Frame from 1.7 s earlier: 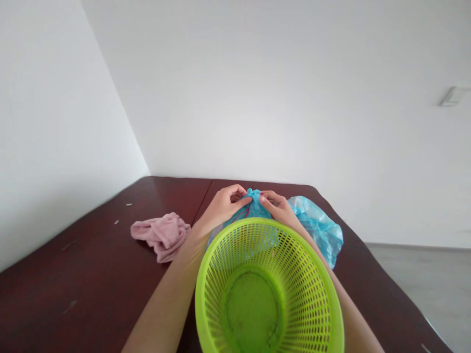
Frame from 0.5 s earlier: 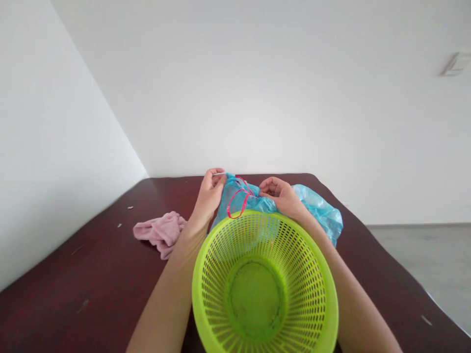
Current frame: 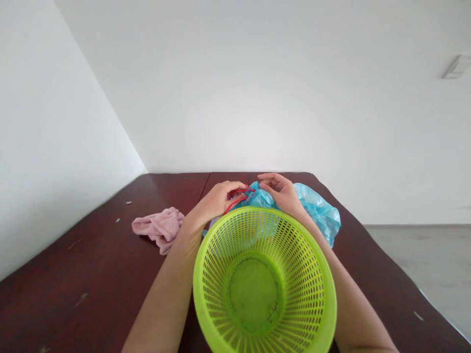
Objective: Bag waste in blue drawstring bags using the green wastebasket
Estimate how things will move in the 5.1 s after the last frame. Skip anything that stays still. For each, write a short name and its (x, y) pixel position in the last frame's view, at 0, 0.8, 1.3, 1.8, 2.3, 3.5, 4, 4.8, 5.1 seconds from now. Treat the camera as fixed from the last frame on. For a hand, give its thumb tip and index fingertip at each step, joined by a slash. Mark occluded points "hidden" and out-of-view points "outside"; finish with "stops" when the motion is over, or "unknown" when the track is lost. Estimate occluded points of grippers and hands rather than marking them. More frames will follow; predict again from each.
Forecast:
blue drawstring bag: (250, 201) (246, 197) (249, 196) (255, 200) (242, 197) (235, 199) (246, 206) (248, 196) (247, 196)
left hand: (248, 196)/(251, 192) (205, 167)/(216, 160) (200, 156)/(204, 170) (252, 195)/(250, 193) (213, 166)/(221, 180) (224, 174)/(194, 148) (242, 183)/(242, 162) (199, 174)/(199, 168) (195, 180)/(204, 179)
right hand: (258, 185)/(257, 178) (269, 175)/(267, 183) (269, 177)/(272, 184) unknown

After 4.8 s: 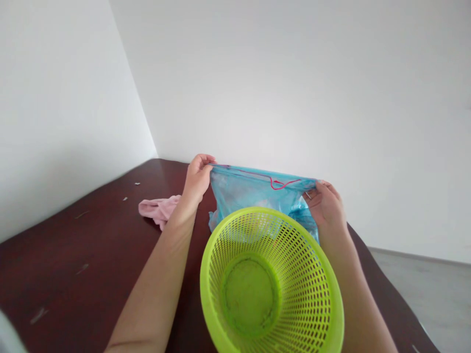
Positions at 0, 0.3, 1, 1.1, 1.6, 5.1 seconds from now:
blue drawstring bag: (258, 196) (257, 197) (260, 195) (265, 196) (258, 200) (279, 199)
left hand: (213, 167)/(213, 161) (208, 173)/(217, 173) (235, 180)/(240, 181) (249, 190)/(251, 195) (248, 206)/(248, 204) (220, 162)/(220, 162)

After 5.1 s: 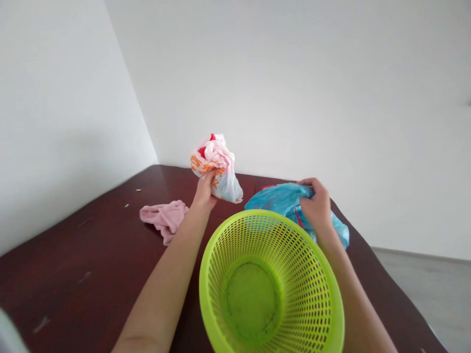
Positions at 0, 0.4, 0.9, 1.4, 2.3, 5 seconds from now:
blue drawstring bag: (278, 201) (318, 201) (322, 201) (279, 219) (302, 186) hidden
white and orange plastic bag: (217, 169) (214, 188) (207, 195) stops
left hand: (218, 167)/(218, 167) (216, 196)/(207, 180) (241, 183)/(242, 175) (258, 207)/(273, 204) (241, 165)/(235, 146) unknown
right hand: (297, 199)/(296, 188) (343, 192)/(362, 175) (343, 179)/(383, 170) unknown

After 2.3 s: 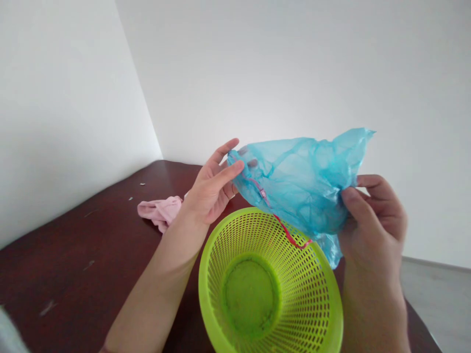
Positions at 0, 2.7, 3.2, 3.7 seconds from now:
blue drawstring bag: (305, 183) hidden outside outside
right hand: (339, 188)/(348, 188) outside unknown

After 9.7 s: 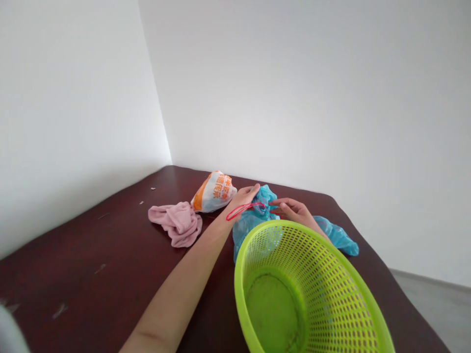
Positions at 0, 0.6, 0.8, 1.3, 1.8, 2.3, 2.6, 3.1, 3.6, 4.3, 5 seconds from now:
blue drawstring bag: (254, 215) (268, 210) (267, 211) (268, 207) (269, 207) (269, 209) (269, 208) (269, 208) (272, 207) (268, 211) (267, 206)
left hand: (264, 183)/(262, 197) (280, 216)/(275, 195) (270, 207)/(271, 195) (258, 192)/(259, 187) (267, 196)/(264, 194) (262, 206)/(262, 196) (251, 206)/(261, 196) (250, 197)/(260, 186) (264, 197)/(271, 187) (265, 197)/(265, 199) (232, 169)/(230, 170)
right hand: (280, 202)/(273, 203) (277, 203)/(282, 207) (274, 206)/(281, 208) (288, 196)/(291, 202) (287, 196)/(289, 201) (288, 195)/(291, 201) (293, 193)/(295, 199) (290, 196)/(294, 191) (284, 198)/(283, 203) (279, 202)/(282, 207) (300, 194)/(302, 198)

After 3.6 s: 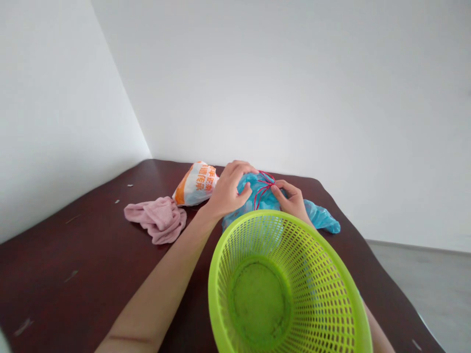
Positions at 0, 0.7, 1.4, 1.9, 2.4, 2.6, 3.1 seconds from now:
left hand: (249, 186)/(256, 175) (251, 186)/(251, 188) (213, 159)/(211, 160) (248, 177)/(243, 173) (251, 176)/(249, 182) (247, 172)/(243, 179) (249, 172)/(246, 180)
right hand: (269, 186)/(269, 191) (265, 190)/(268, 195) (285, 180)/(288, 185) (290, 178)/(293, 179) (273, 190)/(274, 191) (275, 188)/(275, 195) (278, 182)/(279, 187)

